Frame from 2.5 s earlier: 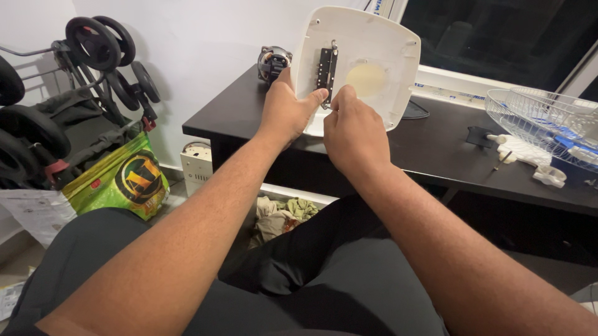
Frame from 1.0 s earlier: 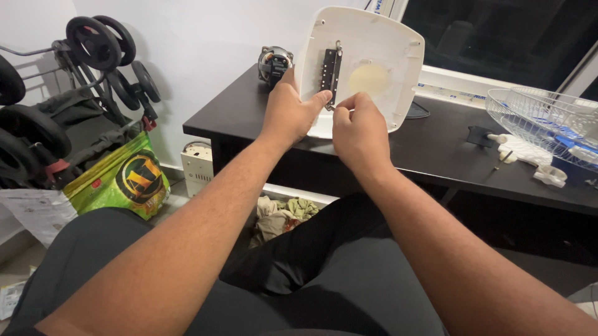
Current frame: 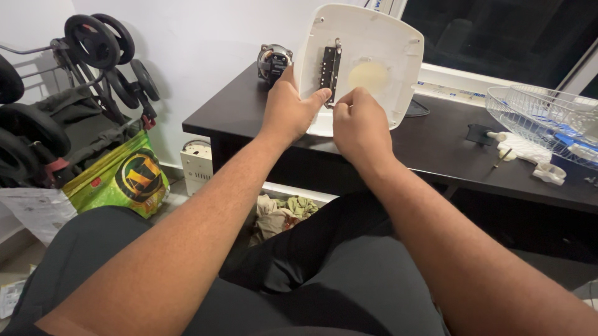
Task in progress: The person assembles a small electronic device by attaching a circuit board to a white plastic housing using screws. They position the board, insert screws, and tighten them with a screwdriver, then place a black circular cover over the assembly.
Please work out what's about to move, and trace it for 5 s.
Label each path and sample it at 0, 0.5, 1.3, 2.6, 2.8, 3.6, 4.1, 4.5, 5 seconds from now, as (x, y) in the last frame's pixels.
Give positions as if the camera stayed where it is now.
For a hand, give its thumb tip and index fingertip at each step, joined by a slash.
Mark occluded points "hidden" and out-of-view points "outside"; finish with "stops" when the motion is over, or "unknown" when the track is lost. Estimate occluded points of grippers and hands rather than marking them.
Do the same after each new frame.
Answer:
left hand: (327, 92)/(313, 72) (328, 91)/(314, 74) (328, 90)/(312, 72) (327, 93)/(313, 76) (327, 94)/(315, 78) (326, 93)/(312, 72) (324, 92)/(314, 67) (326, 97)/(312, 74) (323, 108)/(313, 89)
right hand: (341, 104)/(343, 108) (344, 111)/(350, 108) (337, 107)/(342, 107) (339, 111)/(337, 116) (339, 112)/(339, 111) (341, 110)/(344, 109) (334, 110)/(329, 105) (338, 108)/(345, 109) (340, 108)/(336, 110)

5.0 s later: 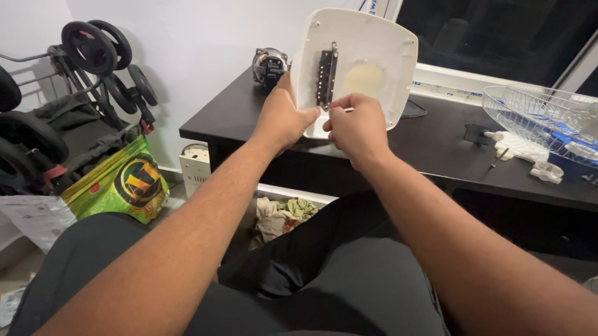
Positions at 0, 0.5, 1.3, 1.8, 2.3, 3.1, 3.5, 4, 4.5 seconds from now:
small dark-handled screwdriver: (340, 109) (338, 111) (346, 112) (349, 103) (348, 108) (352, 107) (353, 108) (352, 110) (350, 116)
left hand: (317, 111)/(307, 92) (312, 108)/(306, 85) (316, 108)/(310, 85) (322, 102)/(316, 87) (321, 104)/(313, 92) (321, 104)/(314, 95) (321, 104)/(313, 111) (322, 103)/(313, 105) (323, 104)/(314, 94)
right hand: (335, 111)/(330, 112) (333, 110)/(335, 111) (347, 115)/(340, 111) (353, 101)/(341, 101) (349, 107)/(339, 103) (348, 106)/(343, 109) (346, 106)/(341, 109) (345, 107)/(342, 108) (343, 111)/(345, 114)

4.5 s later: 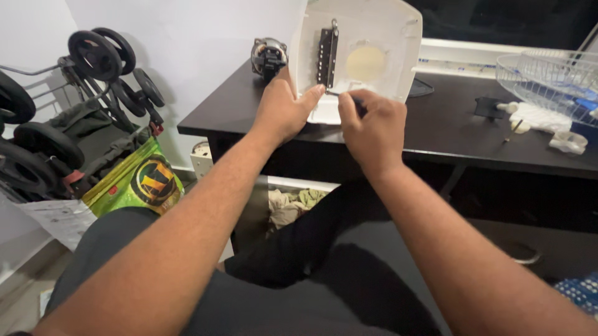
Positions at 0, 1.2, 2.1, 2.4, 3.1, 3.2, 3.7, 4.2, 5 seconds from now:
small dark-handled screwdriver: (349, 98) (350, 100) (346, 85) (344, 88) (340, 92) (340, 93) (354, 92) (368, 91) (367, 79)
left hand: (321, 87)/(312, 78) (320, 89)/(309, 109) (322, 90)/(312, 103) (323, 92)/(310, 106) (323, 90)/(310, 109) (322, 90)/(309, 110) (322, 91)/(306, 114) (317, 88)/(298, 89) unknown
right hand: (342, 94)/(344, 96) (343, 95)/(340, 102) (340, 82)/(347, 93) (344, 85)/(342, 105) (359, 94)/(350, 92) (358, 97)/(348, 93) (352, 105)/(344, 85) (370, 95)/(359, 93) (371, 88)/(360, 98)

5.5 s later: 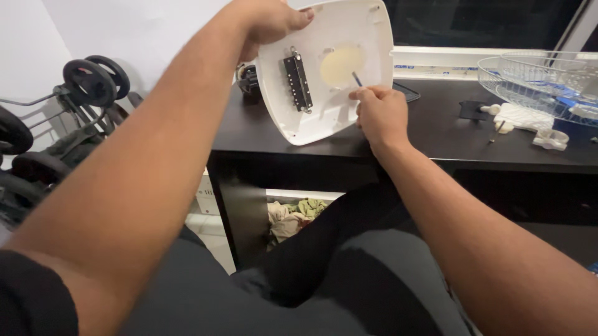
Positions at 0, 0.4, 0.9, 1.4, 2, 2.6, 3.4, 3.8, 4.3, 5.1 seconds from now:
white plastic fan base: (325, 69) (324, 65) (327, 51) (332, 50) (334, 50) (332, 51) (332, 51) (331, 53) (338, 54) (334, 48)
small dark-handled screwdriver: (361, 85) (372, 80) (371, 83) (366, 84) (329, 97) (330, 98) (331, 98) (324, 99) (316, 94) (324, 97)
left hand: (314, 15)/(307, 33) (301, 14)/(290, 35) (287, 37)/(288, 48) (295, 81)/(301, 79) (304, 99)/(307, 93) (305, 99)/(307, 94) (303, 97)/(306, 92) (303, 102)/(303, 103) (306, 102)/(306, 102) (305, 97)/(306, 95)
right hand: (362, 95)/(351, 99) (372, 89)/(359, 92) (370, 90)/(359, 93) (365, 90)/(365, 91) (329, 100)/(332, 105) (328, 100)/(333, 106) (327, 100)/(332, 108) (326, 100)/(329, 106) (325, 90)/(330, 96) (331, 94)/(327, 100)

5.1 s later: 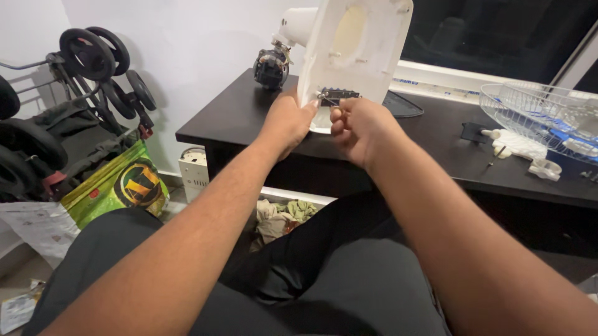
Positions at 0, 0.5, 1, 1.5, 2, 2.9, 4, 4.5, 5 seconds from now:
white plastic fan base: (351, 58) (350, 64) (350, 60) (349, 64) (348, 57) (349, 65) (349, 66) (349, 67) (348, 72)
right hand: (342, 102)/(337, 108) (336, 99)/(343, 104) (336, 99)/(335, 107) (328, 103)/(333, 105) (320, 112)/(331, 109) (338, 98)/(336, 99) (331, 102)/(329, 107) (330, 102)/(331, 102) (326, 107)/(329, 103)

